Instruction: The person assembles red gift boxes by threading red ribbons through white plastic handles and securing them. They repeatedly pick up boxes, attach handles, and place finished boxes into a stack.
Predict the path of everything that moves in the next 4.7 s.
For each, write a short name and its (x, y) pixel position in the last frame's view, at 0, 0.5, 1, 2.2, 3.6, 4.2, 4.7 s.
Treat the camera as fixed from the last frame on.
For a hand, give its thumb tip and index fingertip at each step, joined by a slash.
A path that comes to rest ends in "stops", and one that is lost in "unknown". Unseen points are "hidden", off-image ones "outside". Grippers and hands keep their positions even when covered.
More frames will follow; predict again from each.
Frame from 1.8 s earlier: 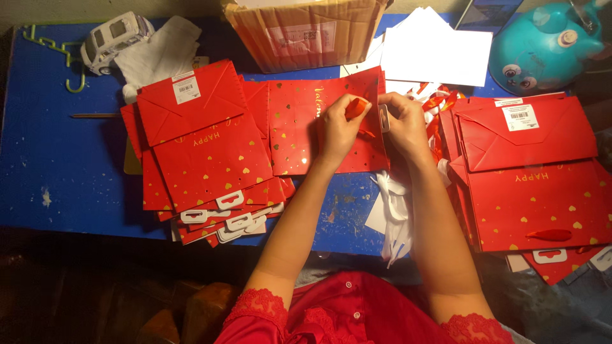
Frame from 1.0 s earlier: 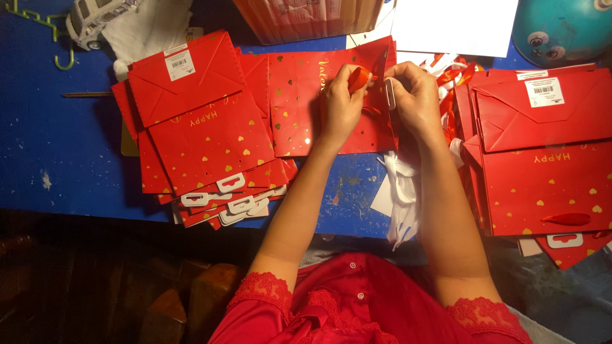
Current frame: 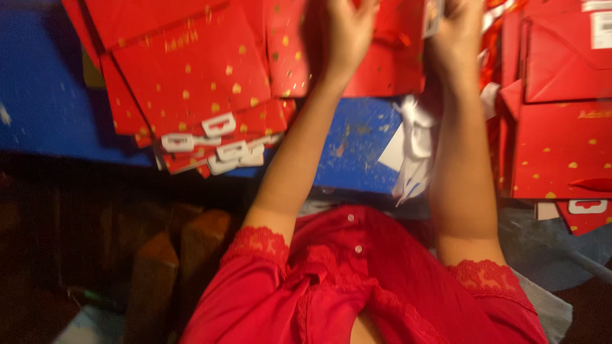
red gift bag with gold hearts: (320, 40) (331, 40) (334, 38) (332, 19) (328, 18) (336, 15) (332, 18)
red ribbon handle: (390, 36) (407, 40) (385, 16) outside outside outside outside
left hand: outside (412, 42)/(398, 32) (401, 53)/(392, 44) (410, 43)/(393, 41) (401, 30)/(397, 21) (404, 34)/(399, 25) (406, 34)/(391, 31)
right hand: outside/(422, 6) (436, 7)/(434, 7) (419, 55)/(422, 29) (416, 31)/(417, 15) (414, 41)/(414, 25) (437, 14)/outside (417, 24)/(423, 13)

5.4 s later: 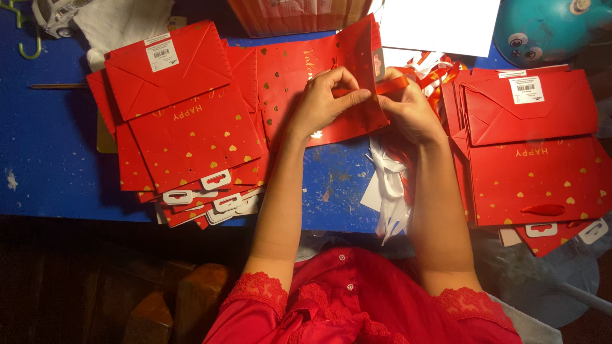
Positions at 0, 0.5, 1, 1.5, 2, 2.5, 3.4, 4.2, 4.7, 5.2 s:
red ribbon handle: (387, 86) (402, 76) (395, 78) (417, 64) (415, 70) (406, 75) (412, 71) stops
left hand: (366, 92)/(355, 92) (365, 86)/(355, 88) (358, 88)/(353, 85) (356, 89)/(355, 85) (363, 106)/(356, 92) (363, 89)/(359, 86) (363, 83)/(367, 78) (367, 84)/(369, 81) (365, 83)/(369, 73) (364, 84)/(359, 66)
right hand: (375, 97)/(375, 84) (386, 80)/(380, 72) (381, 95)/(384, 80) (407, 66)/(402, 68) (382, 77)/(390, 82) (377, 96)/(373, 86) (383, 94)/(376, 83) (388, 80)/(382, 73) (382, 83)/(383, 78) (379, 86)/(385, 83)

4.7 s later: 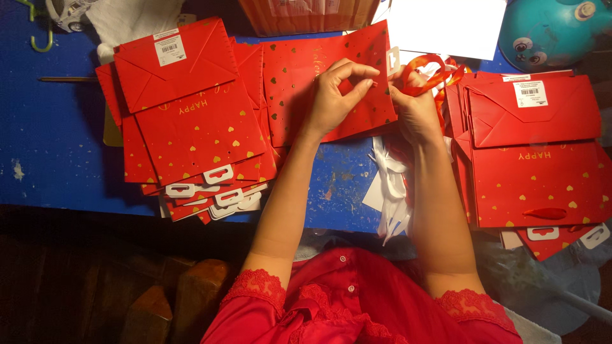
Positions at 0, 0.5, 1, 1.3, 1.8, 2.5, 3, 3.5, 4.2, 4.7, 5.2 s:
red gift bag with gold hearts: (316, 90) (314, 90) (313, 88) (315, 91) (314, 93) (370, 149) (357, 153) (355, 149) (302, 149) (335, 117) (335, 117)
red ribbon handle: (421, 71) (419, 74) (410, 80) (432, 105) hidden hidden hidden hidden hidden hidden hidden
white cardboard insert: hidden hidden hidden hidden hidden hidden hidden hidden hidden (482, 69) (456, 35)
left hand: (370, 83)/(374, 74) (369, 85)/(364, 66) (383, 89)/(362, 56) (357, 70)/(355, 48) (352, 73)/(353, 44) (339, 147)/(351, 139) (255, 148)/(280, 130) (277, 158)/(304, 145) (237, 64)/(243, 45) (254, 78)/(241, 43) (423, 204)/(433, 195)
right hand: (387, 84)/(388, 79) (384, 88)/(390, 85) (382, 92)/(379, 82) (418, 72)/(416, 59) (415, 164)/(430, 149) (344, 167)/(348, 161) (332, 174)/(329, 156) (315, 119)/(315, 110) (357, 193)/(355, 193) (476, 99)/(470, 103) (455, 57)/(444, 53)

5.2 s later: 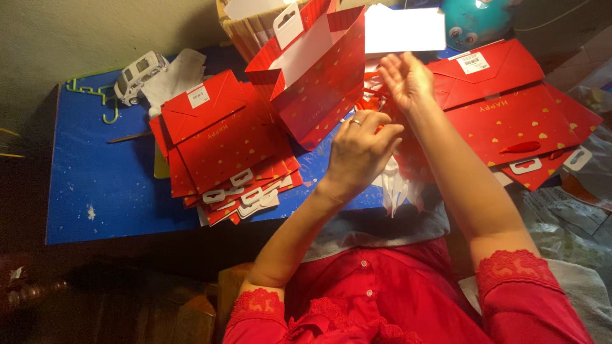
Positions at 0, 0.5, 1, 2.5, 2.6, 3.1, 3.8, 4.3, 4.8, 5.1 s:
red gift bag with gold hearts: (314, 78) (311, 77) (315, 80) (234, 124) (247, 127) (254, 130) (272, 132) stops
white cardboard insert: (404, 31) (391, 38) stops
left hand: (400, 137)/(402, 125) (295, 126)/(260, 114) (309, 132)/(260, 109) (215, 151)/(178, 140) (206, 155)/(169, 148) (274, 142)/(258, 132) (480, 172)/(478, 135) (486, 170)/(473, 155) (492, 155)/(476, 151) (475, 138)/(478, 133)
right hand: (410, 47)/(401, 48) (381, 50)/(368, 41) (357, 93)/(351, 72) (226, 159)/(214, 127) (231, 168)/(223, 135) (283, 183)/(271, 171) (498, 167)/(512, 147) (497, 167)/(526, 143) (503, 164)/(531, 140) (499, 166)/(494, 160)

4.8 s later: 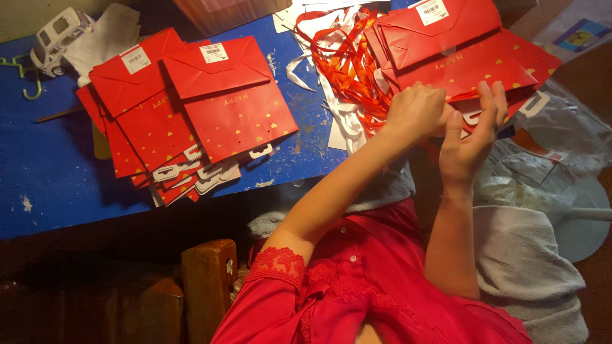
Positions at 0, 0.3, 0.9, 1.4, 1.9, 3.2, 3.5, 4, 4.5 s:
red gift bag with gold hearts: (451, 57) (452, 54) (364, 77) (294, 75) (299, 92) (232, 39) (267, 60) (253, 51) (253, 51)
white cardboard insert: hidden hidden hidden hidden hidden (387, 110) (375, 56) outside outside
left hand: (446, 108)/(432, 105) (431, 91)/(433, 85) (318, 94)/(331, 67) (201, 69)/(210, 40) (204, 76)/(215, 49) (186, 99)/(178, 63) (312, 139)/(299, 106) (357, 127)/(354, 101) (300, 100)/(297, 87)
right hand: (455, 114)/(480, 87) (452, 116)/(447, 111) (332, 96)/(328, 81) (277, 93)/(273, 84) (276, 82)/(272, 72) (367, 115)/(355, 114) (389, 86)/(382, 83) outside outside

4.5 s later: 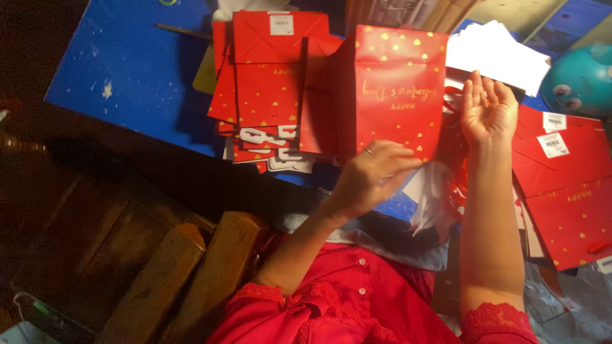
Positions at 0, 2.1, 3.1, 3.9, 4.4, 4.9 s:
red gift bag with gold hearts: (394, 96) (393, 111) (384, 108) (377, 130) (381, 127) (382, 122)
white cardboard insert: (497, 59) (490, 79) stops
left hand: (409, 171)/(416, 161) (363, 67)/(348, 32) (362, 117)/(364, 113) (348, 127)/(350, 122) (351, 129)/(352, 125) (350, 120)/(352, 115)
right hand: (501, 78)/(487, 74) (426, 137)/(422, 120) (407, 105)/(401, 111) (563, 103)/(558, 113) unknown

